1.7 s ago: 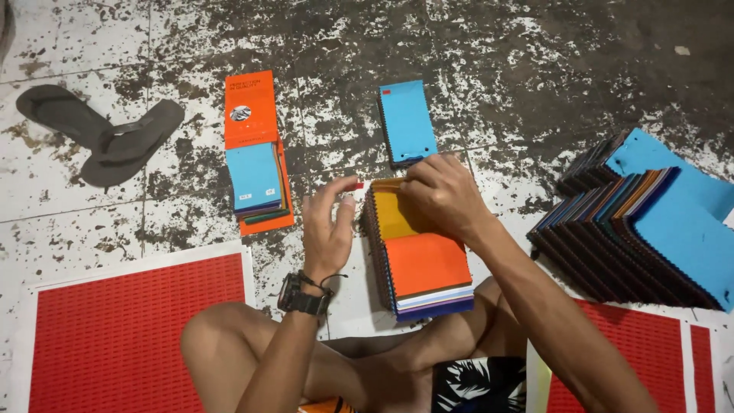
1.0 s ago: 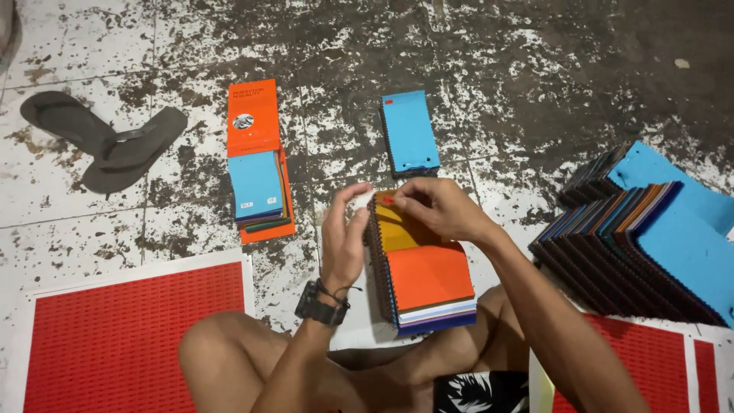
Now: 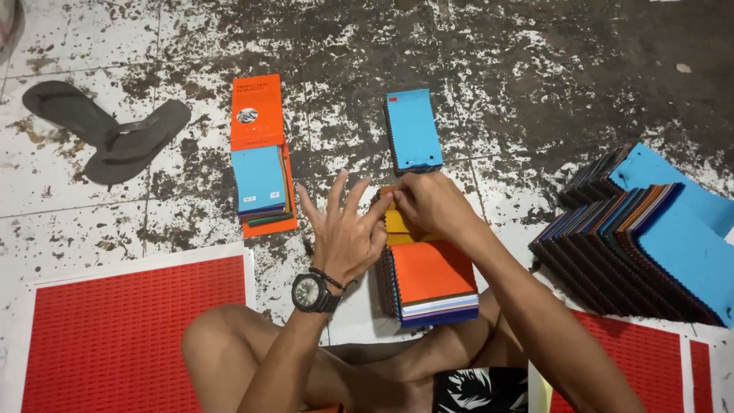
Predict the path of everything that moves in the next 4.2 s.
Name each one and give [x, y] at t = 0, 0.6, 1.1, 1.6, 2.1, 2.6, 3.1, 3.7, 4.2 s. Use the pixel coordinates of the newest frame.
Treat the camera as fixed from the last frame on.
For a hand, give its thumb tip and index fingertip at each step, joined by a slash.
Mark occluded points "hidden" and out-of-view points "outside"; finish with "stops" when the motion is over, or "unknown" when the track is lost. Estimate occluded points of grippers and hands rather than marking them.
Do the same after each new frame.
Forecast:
left hand: [377, 221]/[387, 200] [369, 221]/[373, 190] [334, 201]/[350, 172] [371, 211]/[380, 188] [370, 220]/[380, 201] [376, 221]/[383, 202] [369, 223]/[373, 195] [340, 194]/[355, 165] [364, 204]/[375, 195]
right hand: [396, 199]/[399, 200] [409, 192]/[415, 192] [399, 205]/[397, 206] [401, 198]/[400, 203] [398, 198]/[403, 200] [403, 200]/[416, 199] [406, 195]/[417, 192] [400, 204]/[397, 205] [397, 194]/[395, 198]

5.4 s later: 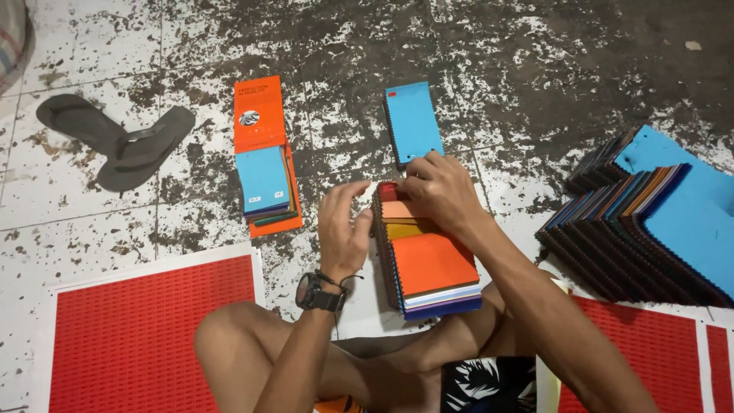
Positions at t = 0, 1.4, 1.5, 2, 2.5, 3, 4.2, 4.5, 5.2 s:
left hand: [367, 207]/[371, 181] [382, 198]/[378, 176] [383, 199]/[383, 181] [389, 192]/[383, 183] [388, 193]/[381, 178] [370, 203]/[372, 190] [381, 213]/[374, 188] [370, 203]/[375, 183] [392, 228]/[385, 190]
right hand: [401, 187]/[409, 189] [399, 197]/[393, 197] [398, 195]/[394, 195] [397, 199]/[398, 198] [413, 186]/[419, 186] [417, 234]/[398, 192] [423, 193]/[399, 176] [422, 197]/[401, 175] [431, 306]/[420, 286]

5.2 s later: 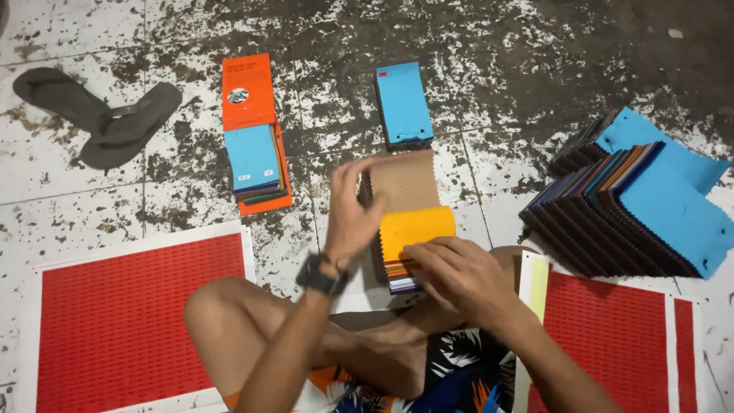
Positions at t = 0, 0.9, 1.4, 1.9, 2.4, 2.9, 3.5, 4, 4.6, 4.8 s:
left hand: [381, 199]/[375, 162] [400, 234]/[363, 195] [399, 244]/[370, 202] [404, 233]/[361, 191] [547, 386]/[571, 373] [520, 388]/[549, 358] [517, 381]/[546, 363] [533, 358]/[546, 347] [534, 361]/[539, 358] [536, 361]/[552, 349]
right hand: [417, 273]/[408, 253] [471, 200]/[463, 172] [428, 217]/[441, 171] [521, 249]/[520, 229] [540, 388]/[536, 376] [514, 378]/[527, 372] [534, 373]/[544, 370] [538, 362]/[544, 357] [545, 374]/[557, 326] [538, 375]/[538, 367]

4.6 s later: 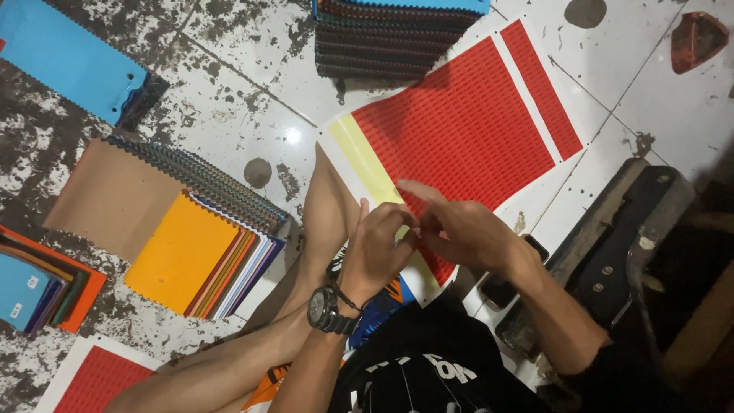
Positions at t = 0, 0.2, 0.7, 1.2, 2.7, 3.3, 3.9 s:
small red sticker: [421, 215] [420, 213] [418, 202] [403, 193] [413, 196] [404, 187] [411, 192]
left hand: [414, 231]/[417, 224] [413, 234]/[417, 212] [412, 262]/[416, 204] [405, 245]/[400, 198] [418, 255]/[414, 198] [415, 245]/[399, 191] [422, 260]/[434, 208]
right hand: [427, 236]/[407, 188] [429, 232]/[428, 221] [413, 247]/[422, 240] [418, 229]/[412, 224] [424, 253]/[428, 239] [419, 240]/[403, 224] [422, 254]/[427, 247]

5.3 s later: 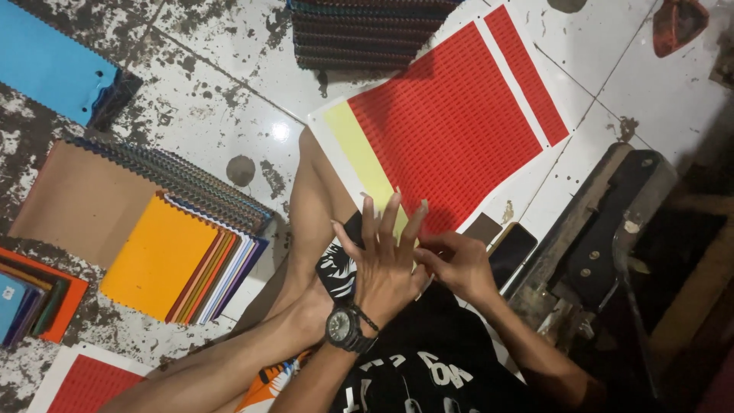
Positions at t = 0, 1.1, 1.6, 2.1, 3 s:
small red sticker: [397, 192] [304, 196] [84, 344] outside hidden
small red sticker: [424, 203] [330, 206] [107, 352] outside [26, 229]
left hand: [417, 263]/[427, 206] [343, 265]/[300, 201] [173, 403]/[116, 357] outside [30, 279]/[38, 254]
right hand: [415, 253]/[420, 244] [370, 263]/[368, 257] [225, 323]/[234, 328] [17, 284]/[13, 272] [43, 225]/[49, 225]

